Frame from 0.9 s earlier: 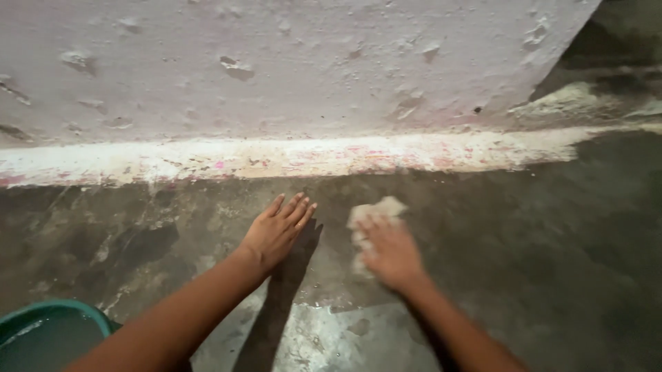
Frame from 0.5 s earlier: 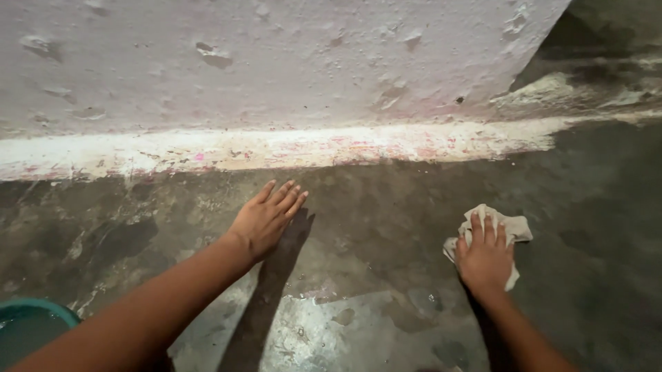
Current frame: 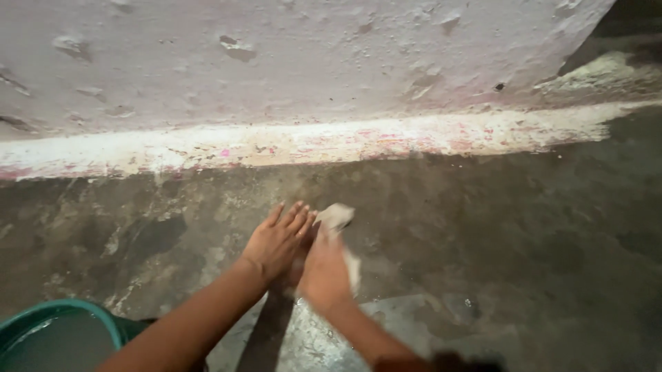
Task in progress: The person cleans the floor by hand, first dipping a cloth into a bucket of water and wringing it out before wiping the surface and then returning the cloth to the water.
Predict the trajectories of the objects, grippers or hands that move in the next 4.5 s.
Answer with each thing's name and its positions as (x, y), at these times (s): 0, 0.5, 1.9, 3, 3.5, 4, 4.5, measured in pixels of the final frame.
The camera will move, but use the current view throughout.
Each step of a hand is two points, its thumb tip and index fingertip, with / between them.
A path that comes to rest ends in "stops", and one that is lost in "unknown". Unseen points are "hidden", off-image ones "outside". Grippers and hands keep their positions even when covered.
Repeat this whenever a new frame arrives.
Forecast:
off-white cleaning cloth: (335, 244) (413, 230) (381, 237) (310, 284) (598, 339) (387, 285) (463, 305)
left hand: (296, 243)/(312, 212) (275, 251)/(299, 214) (280, 248)/(306, 214) (289, 256)/(309, 228) (353, 250)/(380, 228) (363, 263)/(390, 230) (395, 269)/(428, 249)
right hand: (296, 268)/(320, 226) (399, 253)/(398, 220) (371, 265)/(368, 233) (281, 318)/(282, 284) (559, 328)/(579, 300) (340, 297)/(354, 265) (434, 327)/(436, 287)

